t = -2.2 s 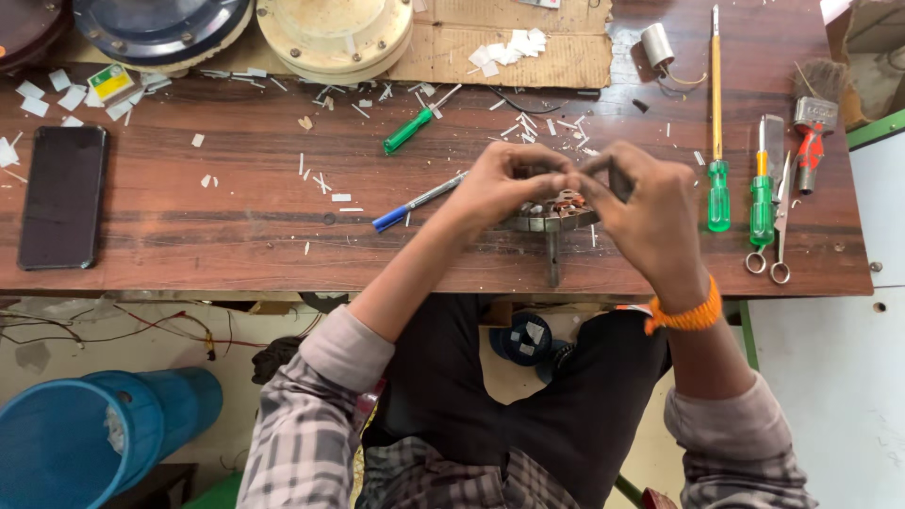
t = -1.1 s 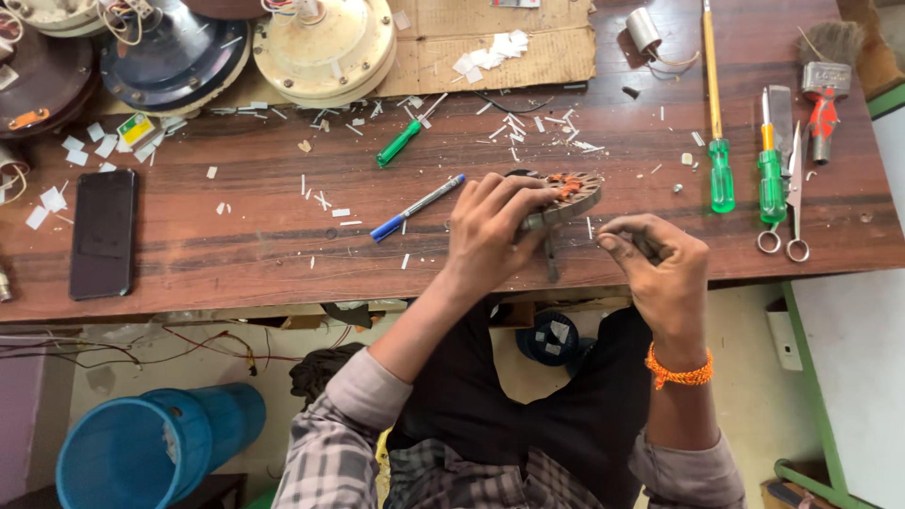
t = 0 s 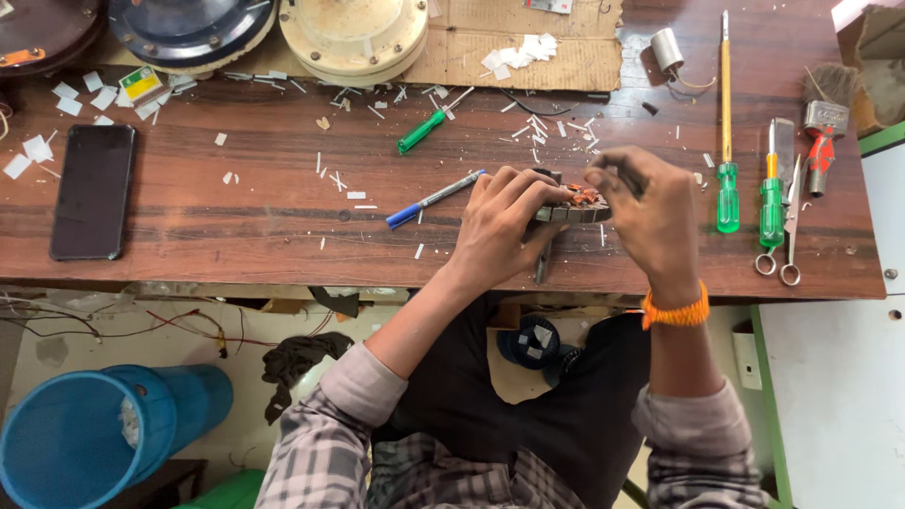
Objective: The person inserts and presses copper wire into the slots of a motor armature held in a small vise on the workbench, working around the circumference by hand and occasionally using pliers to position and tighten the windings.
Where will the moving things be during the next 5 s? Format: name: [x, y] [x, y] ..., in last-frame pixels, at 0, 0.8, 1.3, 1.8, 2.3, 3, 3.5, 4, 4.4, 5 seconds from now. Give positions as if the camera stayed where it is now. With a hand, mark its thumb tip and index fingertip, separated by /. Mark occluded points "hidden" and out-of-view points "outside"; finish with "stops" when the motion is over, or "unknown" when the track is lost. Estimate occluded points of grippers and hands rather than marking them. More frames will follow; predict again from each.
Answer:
thin copper wire: [580, 185] [553, 216] [571, 238] [600, 245] [600, 195] [575, 172] [564, 223] [566, 237] [582, 246] [591, 209]
left hand: [565, 226]/[566, 195] [552, 194]/[564, 182] [551, 194]/[562, 185] [576, 232]/[572, 186] [562, 228]/[569, 192] [571, 197]/[577, 180] [561, 198]/[572, 180] [556, 204]/[568, 195] [571, 245]/[573, 188] [555, 228]/[569, 192]
right hand: [589, 172]/[594, 165] [556, 231]/[562, 221] [587, 246]/[593, 250] [614, 251]/[618, 247] [611, 187]/[613, 178] [580, 152]/[586, 139] [574, 241]/[578, 233] [574, 251]/[574, 247] [597, 250]/[599, 253] [598, 214]/[605, 203]

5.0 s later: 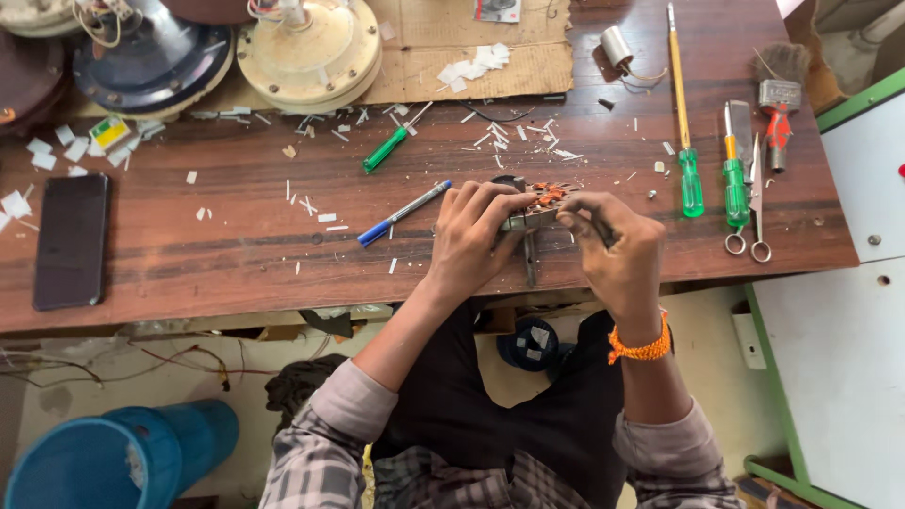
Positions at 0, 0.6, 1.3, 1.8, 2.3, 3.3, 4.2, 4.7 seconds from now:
thin copper wire: [553, 208] [553, 198] [545, 165] [537, 193] [538, 228] [557, 200] [538, 214] [560, 224]
left hand: [522, 229]/[530, 193] [534, 228]/[531, 193] [545, 231]/[529, 194] [532, 190]/[542, 172] [524, 198]/[538, 182] [535, 223]/[535, 192] [527, 197]/[538, 181] [530, 202]/[538, 181]
right hand: [560, 212]/[565, 201] [564, 201]/[562, 191] [544, 149]/[547, 137] [543, 193]/[546, 178] [551, 242]/[550, 233] [569, 203]/[571, 195] [546, 228]/[553, 220] [574, 221]/[580, 220]

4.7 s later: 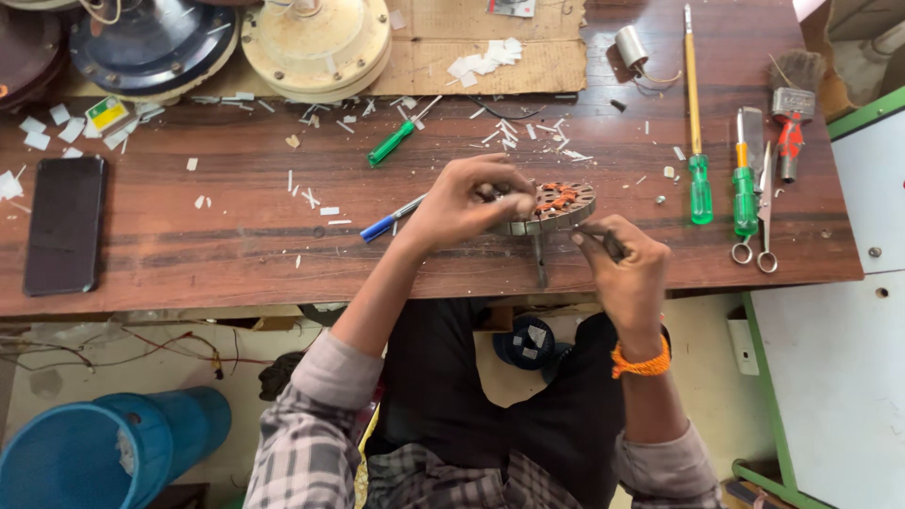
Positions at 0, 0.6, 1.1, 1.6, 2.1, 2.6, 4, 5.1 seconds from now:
thin copper wire: [564, 233] [557, 247] [551, 209] [539, 177] [528, 214] [550, 231] [551, 178] [532, 232]
left hand: [536, 211]/[545, 190] [532, 230]/[532, 200] [528, 230]/[529, 198] [538, 202]/[525, 147] [525, 198]/[537, 181] [525, 198]/[536, 181] [539, 233]/[537, 199] [529, 204]/[541, 187]
right hand: [578, 232]/[584, 231] [575, 255]/[577, 247] [563, 208]/[570, 207] [546, 161]/[546, 154] [531, 223]/[540, 215] [563, 238]/[569, 238] [558, 155]/[567, 156] [537, 250]/[535, 245]

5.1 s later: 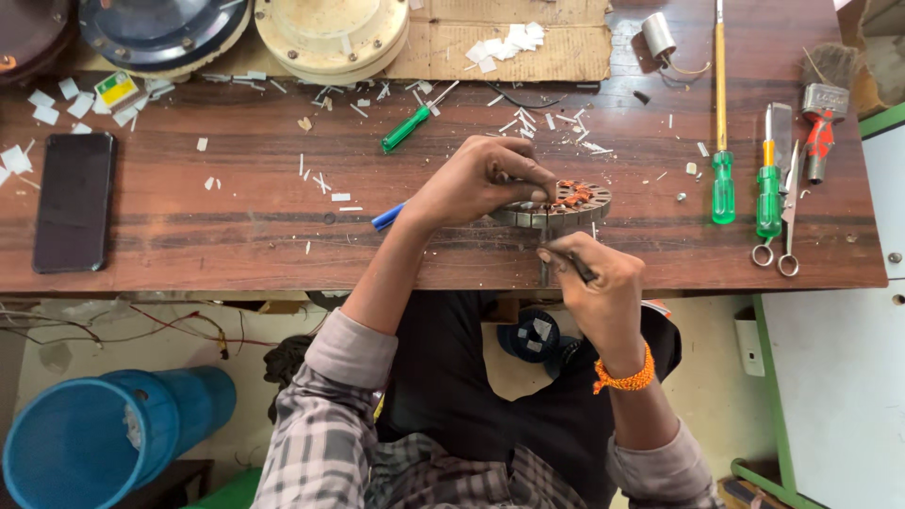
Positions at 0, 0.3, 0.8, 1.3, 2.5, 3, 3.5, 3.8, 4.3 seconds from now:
thin copper wire: [546, 230] [560, 239] [584, 229] [579, 185] [568, 230] [591, 231] [574, 203] [569, 182] [567, 173]
left hand: [544, 201]/[558, 185] [548, 209]/[553, 186] [546, 228]/[554, 192] [552, 228]/[561, 195] [547, 198]/[567, 181] [570, 234]/[570, 184] [551, 228]/[552, 197] [561, 230]/[560, 196] [581, 185]/[583, 176]
right hand: [550, 249]/[549, 244] [573, 242]/[578, 236] [601, 234]/[606, 227] [586, 175]/[591, 172] [578, 230]/[582, 231] [600, 232]/[605, 228] [584, 203]/[585, 198] [573, 168]/[574, 159] [570, 157]/[580, 149]

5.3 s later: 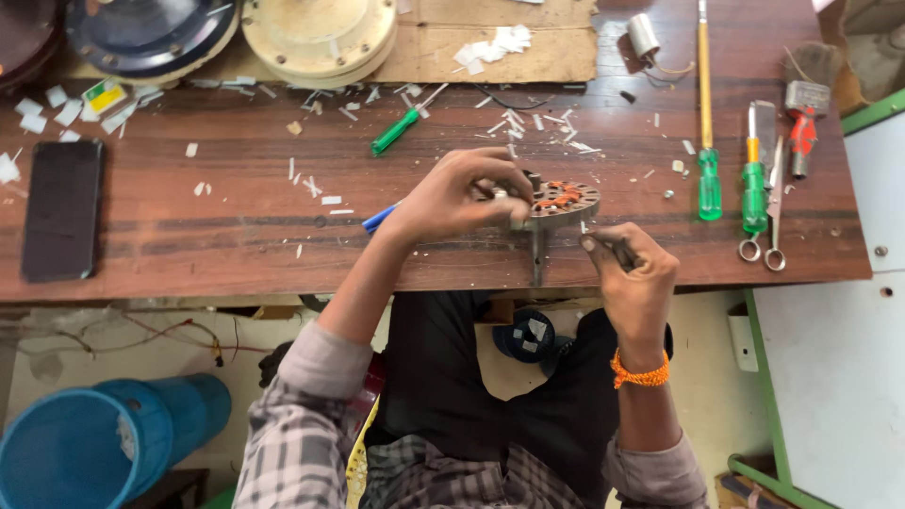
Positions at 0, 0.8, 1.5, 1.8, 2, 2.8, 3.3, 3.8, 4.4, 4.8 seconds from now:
thin copper wire: [571, 233] [565, 197] [558, 197] [542, 229] [550, 236] [582, 221] [583, 216] [577, 179] [566, 162] [554, 230]
left hand: [530, 222]/[538, 187] [544, 229]/[546, 194] [549, 201]/[561, 184] [537, 200]/[551, 187] [537, 200]/[551, 189] [548, 226]/[546, 192] [554, 225]/[550, 192] [557, 224]/[552, 192] [572, 180]/[572, 172] [546, 202]/[560, 182]
right hand: [586, 239]/[591, 240] [573, 197]/[579, 189] [566, 193]/[577, 184] [544, 251]/[550, 245] [566, 246]/[568, 241] [598, 230]/[599, 222] [596, 223]/[594, 216] [587, 167]/[591, 161] [567, 143]/[580, 138] [557, 244]/[565, 240]

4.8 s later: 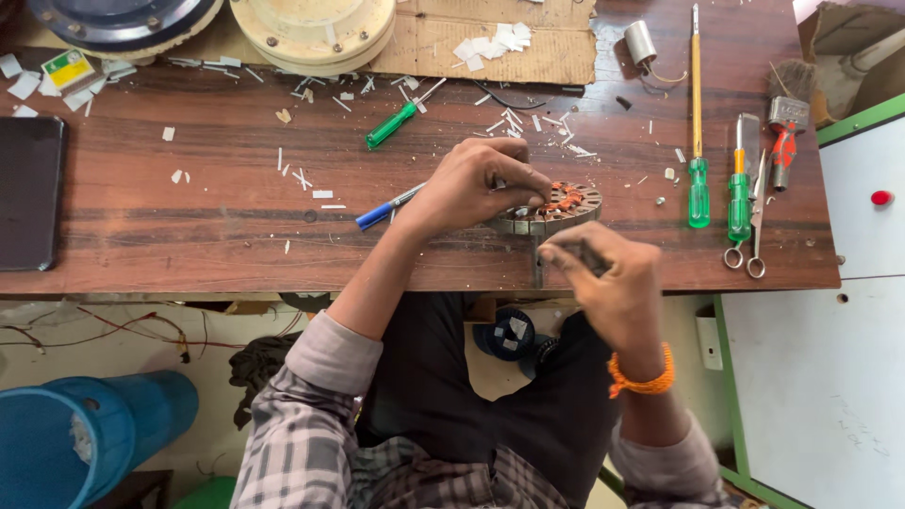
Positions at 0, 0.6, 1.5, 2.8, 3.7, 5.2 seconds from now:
thin copper wire: [544, 233] [570, 230] [568, 249] [545, 204] [566, 243] [543, 243]
left hand: [537, 205]/[552, 186] [557, 244]/[553, 185] [541, 234]/[542, 195] [543, 196]/[553, 185] [548, 234]/[551, 195] [533, 208]/[548, 197]
right hand: [548, 248]/[555, 244] [571, 222]/[577, 227] [581, 256]/[584, 252] [558, 208]/[563, 200] [577, 245]/[580, 240] [548, 261]/[556, 266]

